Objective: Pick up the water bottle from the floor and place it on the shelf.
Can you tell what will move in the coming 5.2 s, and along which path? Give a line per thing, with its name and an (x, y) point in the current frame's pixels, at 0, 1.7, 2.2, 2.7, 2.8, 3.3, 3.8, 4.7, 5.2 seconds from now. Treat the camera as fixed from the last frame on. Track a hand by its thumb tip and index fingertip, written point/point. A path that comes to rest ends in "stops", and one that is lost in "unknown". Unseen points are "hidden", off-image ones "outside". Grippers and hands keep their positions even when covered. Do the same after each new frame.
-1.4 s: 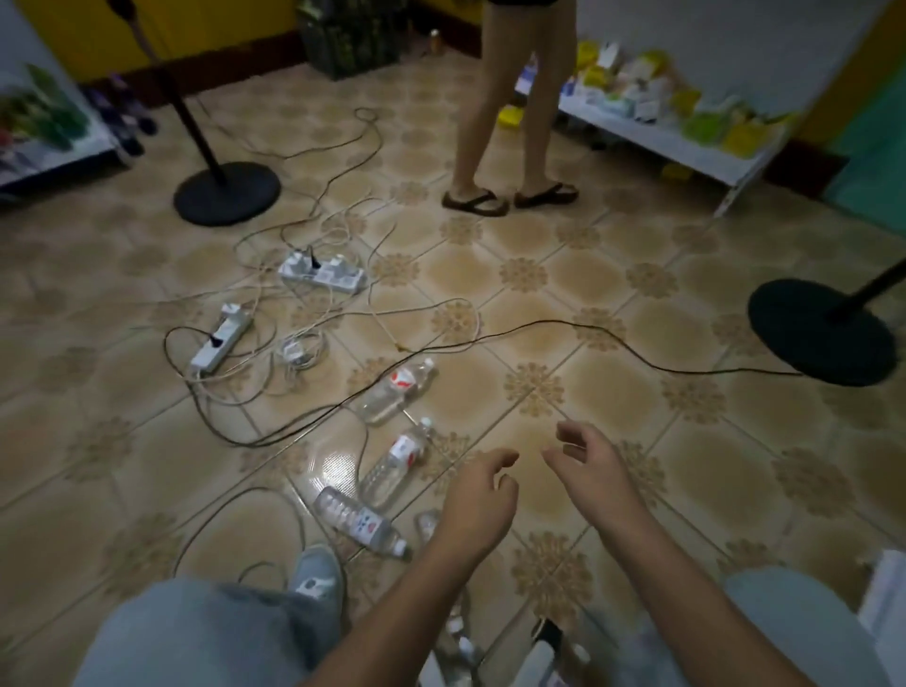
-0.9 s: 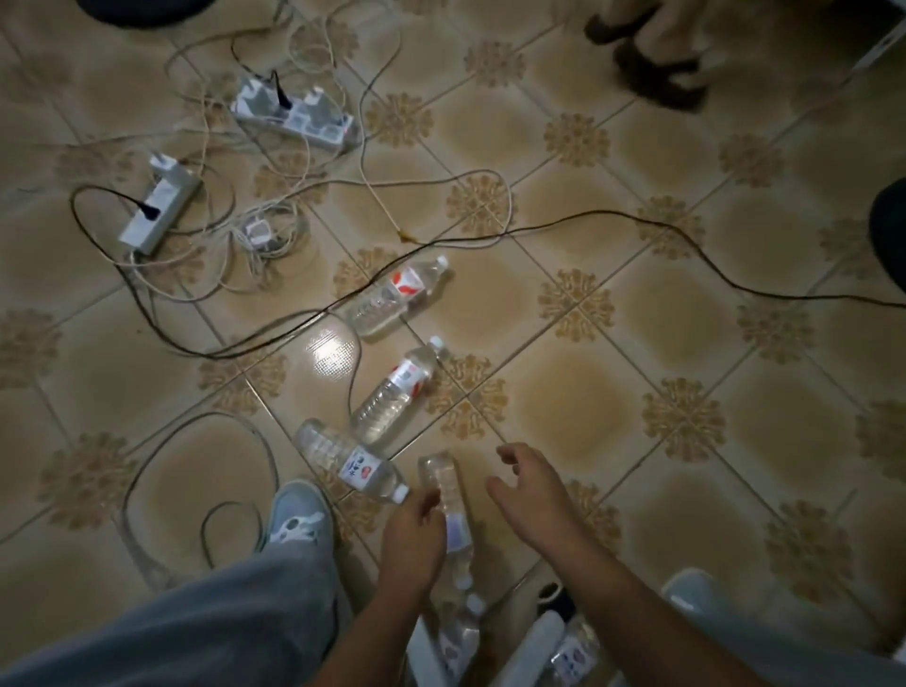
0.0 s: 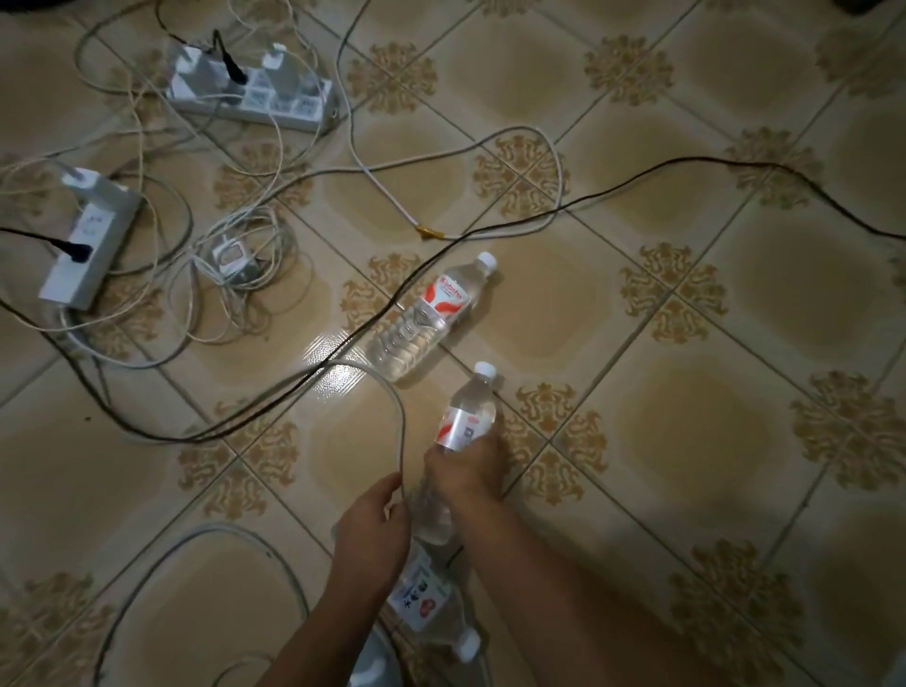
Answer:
white-label water bottle: outside outside outside outside outside outside outside outside (579, 683)

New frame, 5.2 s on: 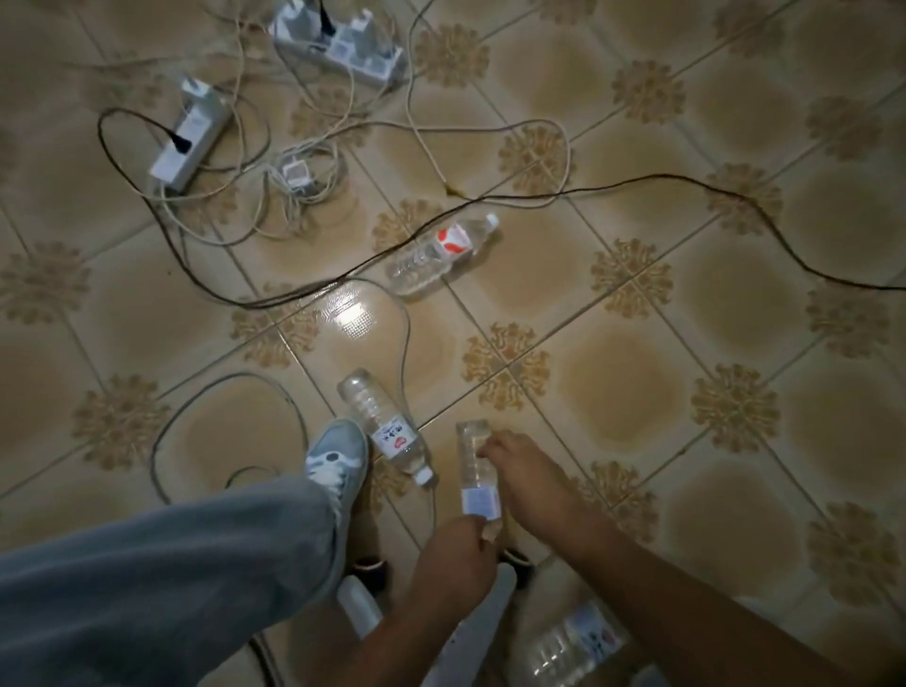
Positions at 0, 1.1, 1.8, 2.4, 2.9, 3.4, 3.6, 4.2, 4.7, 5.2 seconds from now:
white-label water bottle: (478, 482) (655, 438) hidden hidden hidden hidden hidden hidden hidden hidden
left hand: (488, 530)/(490, 522) (550, 472)/(578, 428) unknown
right hand: (507, 488)/(478, 451) (632, 445)/(651, 430) unknown

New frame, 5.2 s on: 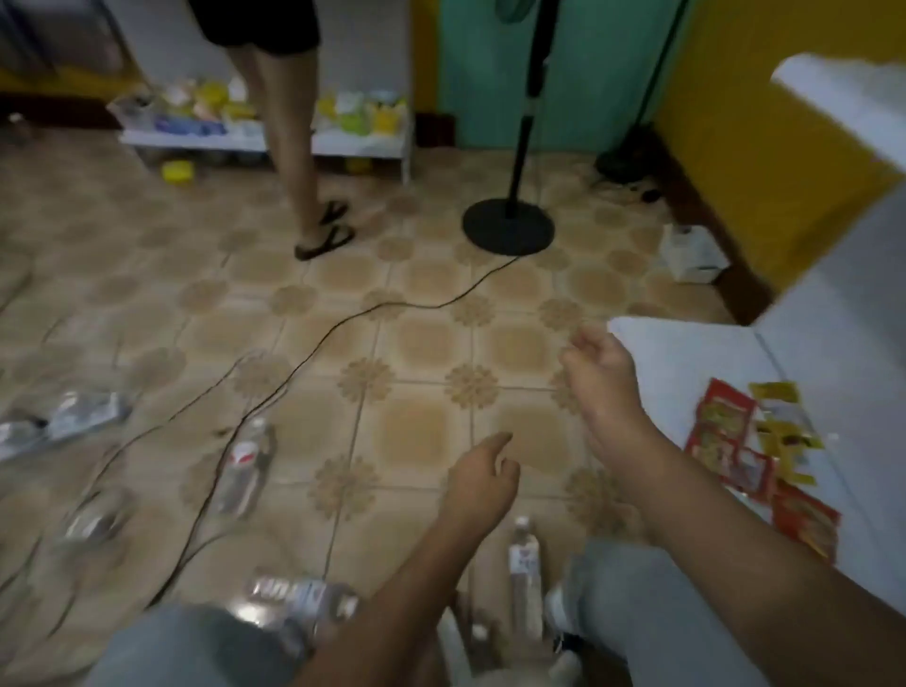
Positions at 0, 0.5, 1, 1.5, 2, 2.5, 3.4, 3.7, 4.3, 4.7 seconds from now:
white-label water bottle: (304, 598) (304, 598) (286, 591) (309, 594) (321, 431) (532, 148) hidden outside outside outside
left hand: (512, 456)/(511, 426) (381, 551)/(373, 531) (290, 600)/(295, 579) (291, 606)/(269, 608) (326, 483)/(314, 456) (525, 180)/(530, 145) outside outside outside outside
right hand: (565, 347)/(577, 320) (398, 509)/(393, 491) (303, 582)/(291, 590) (303, 586)/(307, 595) (326, 448)/(317, 432) (520, 176)/(528, 151) outside outside outside outside

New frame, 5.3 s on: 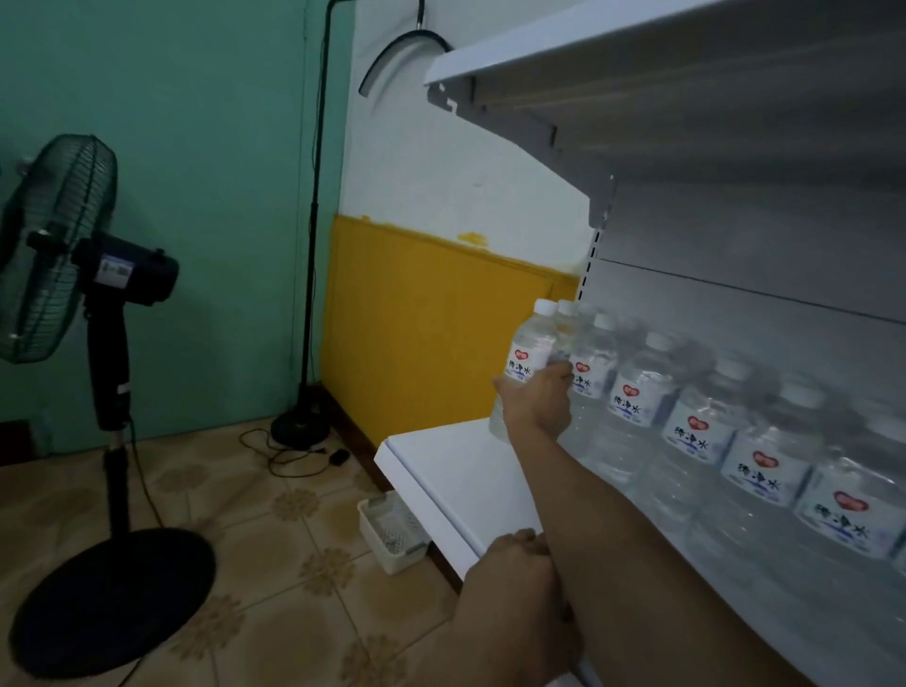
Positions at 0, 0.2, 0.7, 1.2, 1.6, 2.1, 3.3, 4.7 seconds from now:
left hand: (570, 588)/(553, 551) (590, 589)/(566, 557) (578, 577)/(546, 556) outside unknown
right hand: (493, 378)/(553, 374) (491, 381)/(555, 368) (492, 390)/(556, 367) (387, 549)/(434, 503) unknown

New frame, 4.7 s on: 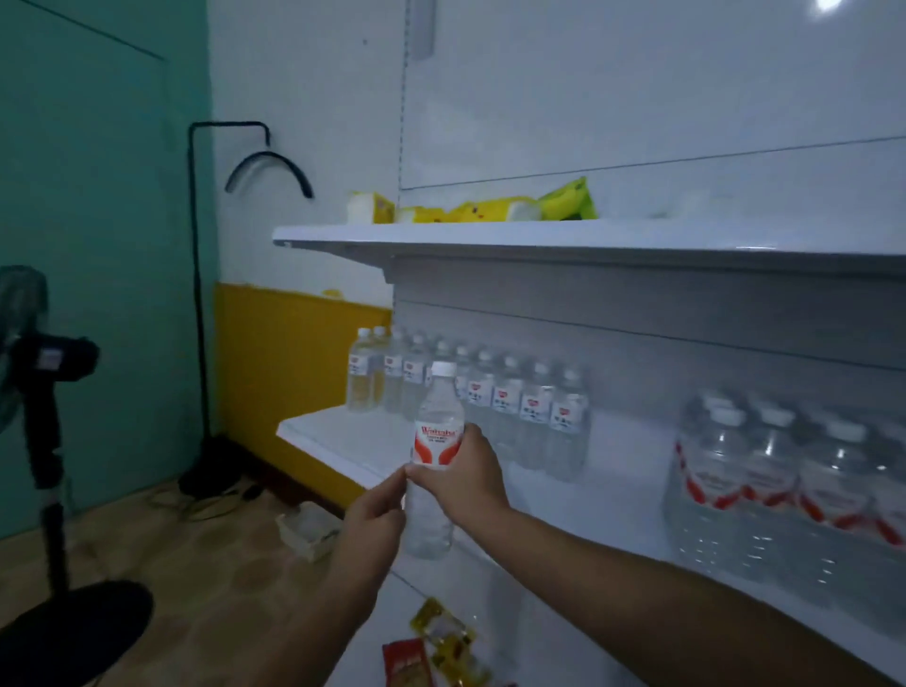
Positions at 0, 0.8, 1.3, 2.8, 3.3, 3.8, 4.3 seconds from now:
red-label water bottle: (435, 459) (839, 569) (798, 534) hidden hidden hidden hidden
left hand: (405, 516)/(431, 468) (775, 628)/(802, 567) (755, 603)/(774, 544) outside/(265, 674) outside outside outside
right hand: (403, 466)/(443, 444) (779, 573)/(835, 528) (747, 550)/(793, 515) outside outside outside outside

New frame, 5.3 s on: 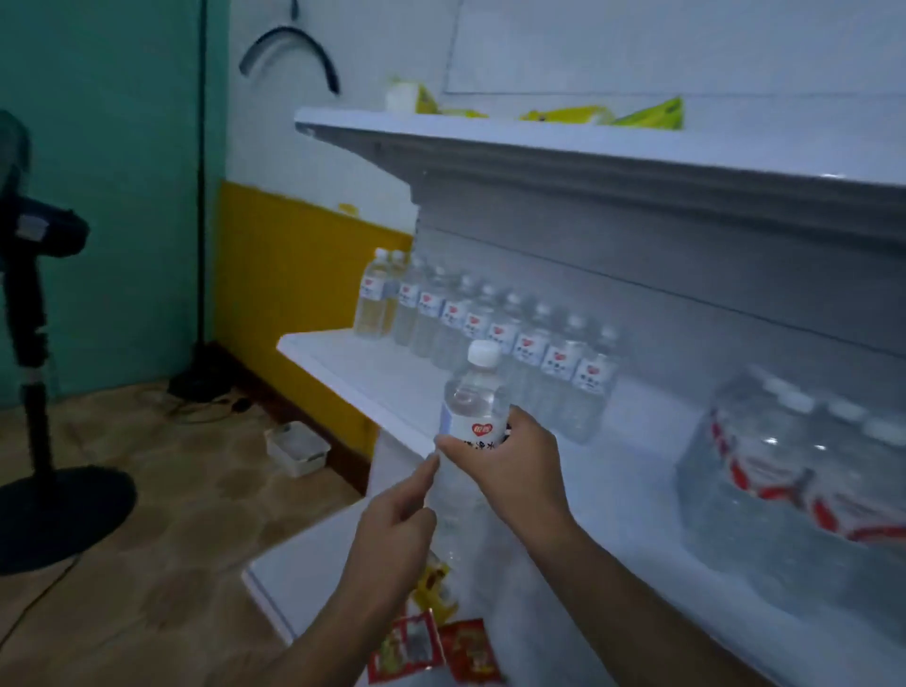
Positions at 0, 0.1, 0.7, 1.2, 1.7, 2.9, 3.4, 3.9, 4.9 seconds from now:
white-label water bottle: (469, 446) (564, 437) outside outside (586, 406) (389, 298) (388, 297) (370, 297) hidden
left hand: (423, 515)/(446, 448) (504, 514)/(536, 446) outside (868, 644)/(904, 574) (521, 472)/(546, 414) unknown
right hand: (439, 442)/(472, 433) (522, 436)/(557, 425) outside outside (534, 398)/(579, 385) (376, 306)/(404, 294) (373, 310)/(405, 294) (310, 360)/(310, 344) outside

